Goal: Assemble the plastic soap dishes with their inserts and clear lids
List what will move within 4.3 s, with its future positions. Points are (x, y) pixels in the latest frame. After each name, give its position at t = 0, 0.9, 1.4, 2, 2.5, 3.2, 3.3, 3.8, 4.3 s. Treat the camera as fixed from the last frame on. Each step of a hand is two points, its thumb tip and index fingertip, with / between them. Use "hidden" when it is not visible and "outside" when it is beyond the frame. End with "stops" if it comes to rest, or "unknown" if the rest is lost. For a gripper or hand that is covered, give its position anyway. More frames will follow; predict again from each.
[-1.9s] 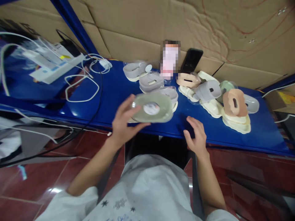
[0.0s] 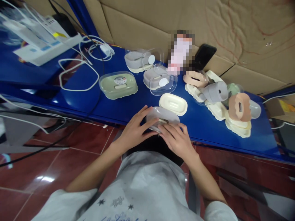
cream soap dish base: (161, 123) (155, 117) (145, 111) (149, 112) (150, 113) hidden hidden hidden hidden
gray slotted soap dish insert: (162, 118) (155, 116) (145, 110) (148, 110) (149, 111) (150, 113) (149, 113) (127, 100) (127, 100)
clear lid with round sticker: (163, 84) (163, 84) (163, 84) (171, 87) (147, 103) (150, 109) (149, 109) (127, 96) (128, 96)
cream soap dish base: (173, 104) (179, 108) (179, 112) (182, 114) (182, 114) (182, 114) (182, 114) (175, 112) (166, 118)
left hand: (156, 131)/(159, 119) (149, 126)/(150, 120) (141, 121)/(143, 116) (145, 121)/(145, 115) (147, 121)/(143, 107) (148, 124)/(147, 109) (146, 124)/(145, 109) (142, 118)/(153, 109) (157, 126)/(160, 122)
right hand: (162, 134)/(156, 126) (182, 121)/(181, 115) (183, 122)/(185, 117) (178, 89)/(174, 91) (151, 95)/(148, 92) (153, 124)/(146, 106) (153, 125)/(147, 106) (178, 125)/(173, 115) (160, 88)/(157, 83)

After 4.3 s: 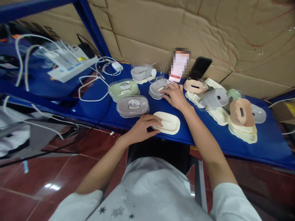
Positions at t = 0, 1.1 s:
gray slotted soap dish insert: (160, 88) (171, 106)
right hand: (162, 96)/(159, 92) (169, 115)/(167, 109)

